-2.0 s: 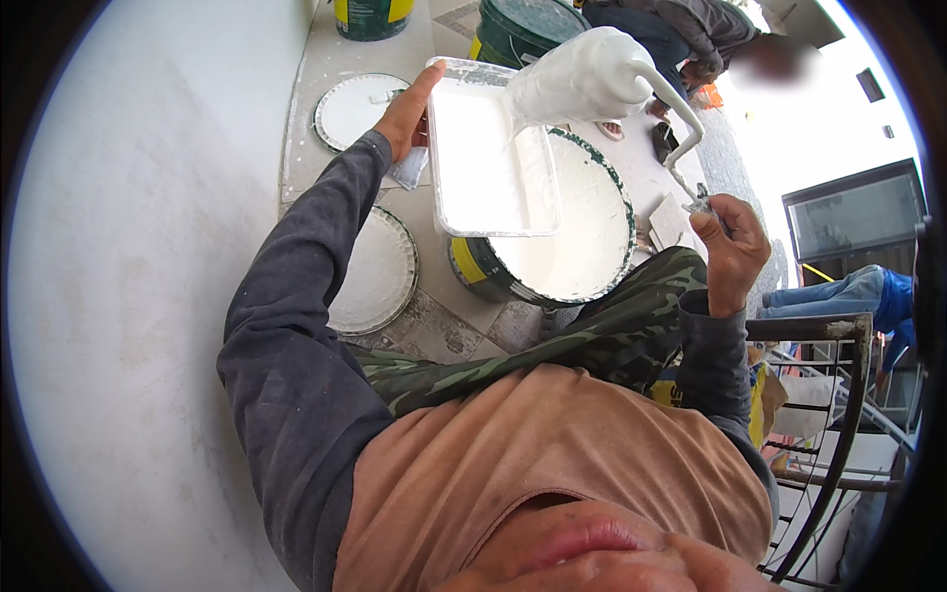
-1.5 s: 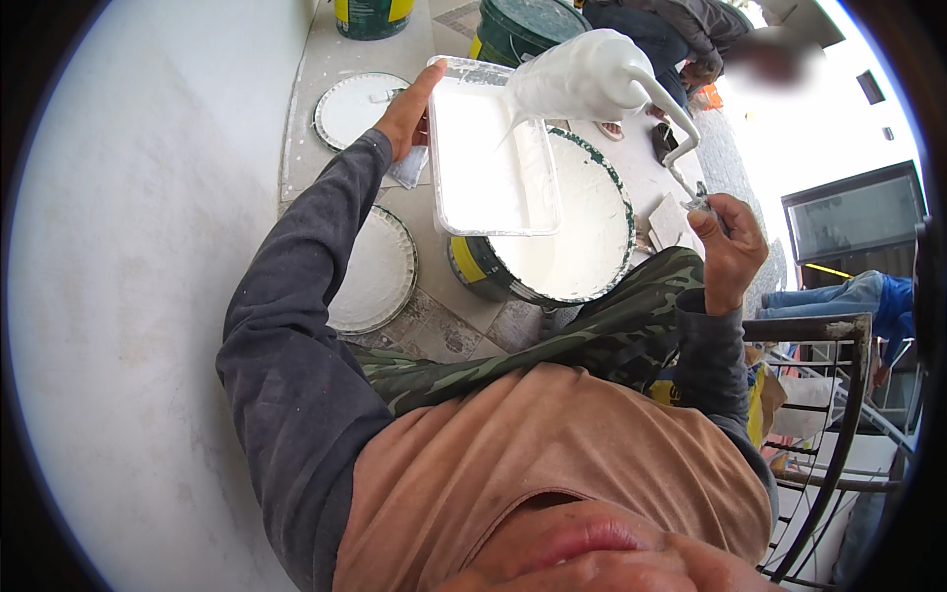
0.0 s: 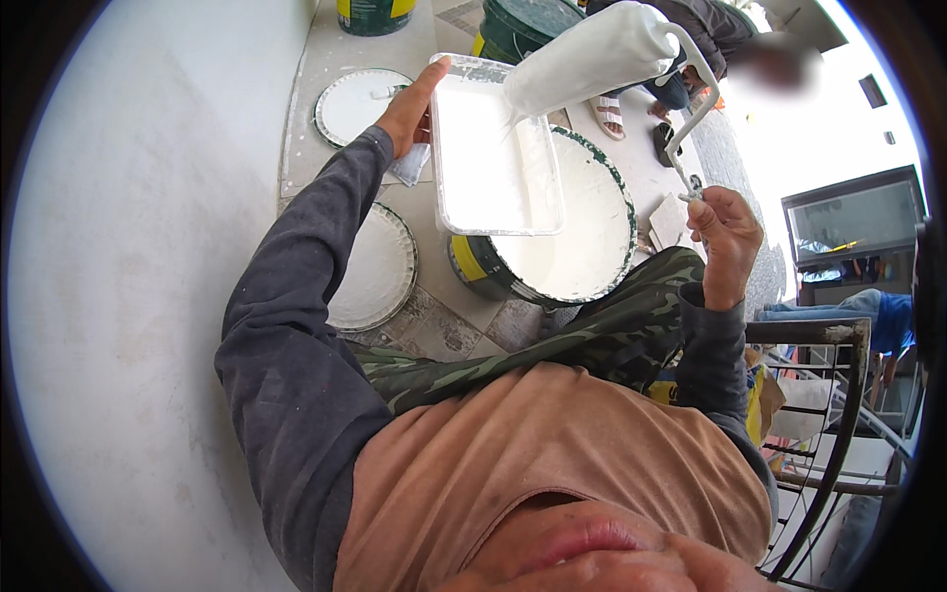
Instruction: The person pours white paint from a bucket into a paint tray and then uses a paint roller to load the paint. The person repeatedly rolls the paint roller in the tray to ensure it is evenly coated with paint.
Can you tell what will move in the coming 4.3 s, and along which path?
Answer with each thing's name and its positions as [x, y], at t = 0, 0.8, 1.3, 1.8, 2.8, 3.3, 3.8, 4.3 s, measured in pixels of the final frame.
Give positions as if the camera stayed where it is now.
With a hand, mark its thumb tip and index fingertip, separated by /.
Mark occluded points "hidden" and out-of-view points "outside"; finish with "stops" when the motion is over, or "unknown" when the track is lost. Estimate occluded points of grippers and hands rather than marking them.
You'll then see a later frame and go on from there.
clear plastic paint tray: [496, 148] [495, 149] [492, 150] [493, 151] [495, 147] [499, 147] [461, 164] [416, 160]
white paint roller: [639, 67] [664, 106] [560, 207] [564, 207] [647, 61] [633, 78] [578, 100] [634, 132]
left hand: [443, 65]/[443, 83] [444, 68]/[446, 82] [444, 64]/[449, 80] [446, 62]/[452, 83] [454, 66]/[454, 84] [462, 57]/[468, 82] [445, 60]/[458, 75] [403, 68]/[415, 82]
right hand: [694, 200]/[699, 194] [728, 212]/[728, 218] [574, 208]/[574, 197] [566, 219]/[575, 214] [709, 198]/[709, 188] [691, 208]/[700, 193] [646, 213]/[660, 199] [654, 203]/[664, 183]

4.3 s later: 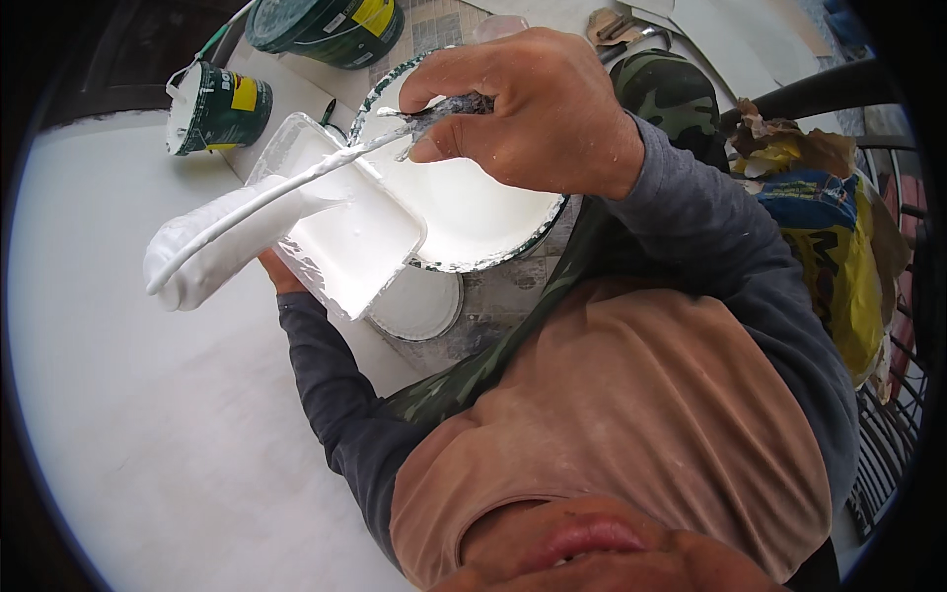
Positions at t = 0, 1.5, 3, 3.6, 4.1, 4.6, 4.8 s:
clear plastic paint tray: [340, 225] [345, 214] [345, 207] [357, 200] [355, 200] [357, 193] [358, 191]
white paint roller: [274, 204] [252, 217] [245, 157] [237, 173] [240, 174] [235, 178] [232, 177]
left hand: [253, 215]/[277, 192] [252, 223]/[276, 200] [246, 208]/[283, 174] stops
right hand: [427, 142]/[410, 103] [449, 135]/[447, 95] [452, 116]/[451, 85] [458, 122]/[457, 89] [468, 117]/[467, 78] [473, 112]/[468, 76] [477, 108]/[468, 69]

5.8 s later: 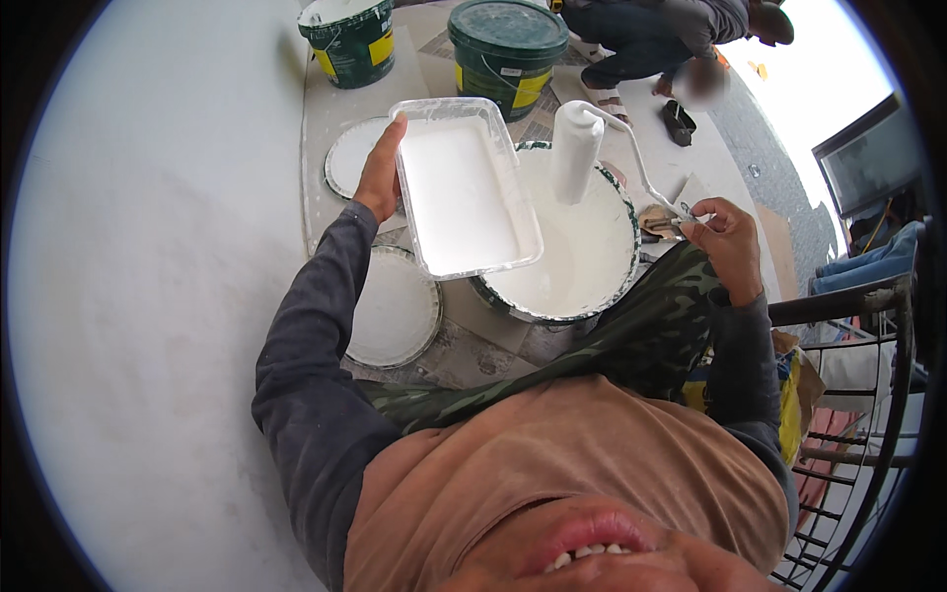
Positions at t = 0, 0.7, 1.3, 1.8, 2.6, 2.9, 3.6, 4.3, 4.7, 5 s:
clear plastic paint tray: [465, 188] [460, 190] [460, 190] [459, 190] [451, 188] [459, 188] [463, 188] [451, 193] [427, 158] [415, 39]
white paint roller: [599, 145] [547, 228] [564, 221] stops
left hand: [399, 119]/[418, 124] [394, 119]/[418, 128] [396, 125]/[416, 131] [395, 126]/[416, 132] [397, 123]/[422, 133] [401, 119]/[421, 127] [402, 123]/[415, 128] [386, 134]/[415, 139] [345, 100]/[390, 97] outside/[504, 26]
right hand: [687, 228]/[693, 217] [566, 218]/[566, 210] [556, 142]/[497, 135] [580, 187]/[519, 200] [517, 158]/[511, 142] [538, 196]/[520, 198] [599, 243]/[558, 217] [589, 358]/[587, 308] [574, 250]/[581, 221] [649, 202]/[625, 189]

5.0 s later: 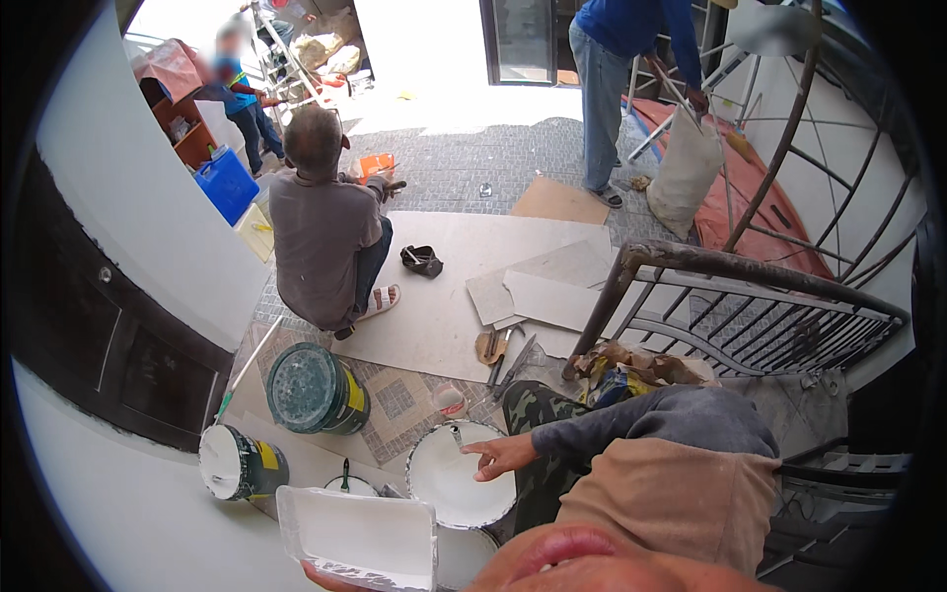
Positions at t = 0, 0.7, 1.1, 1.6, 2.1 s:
clear plastic paint tray: [360, 540] [613, 180] [859, 150] [874, 135] hidden
left hand: [340, 503]/[351, 482] [262, 40]/[368, 83] outside/[742, 18] unknown
right hand: [475, 478]/[461, 450] [714, 131]/[621, 127] [871, 145]/[842, 97] [890, 156]/[871, 124] unknown

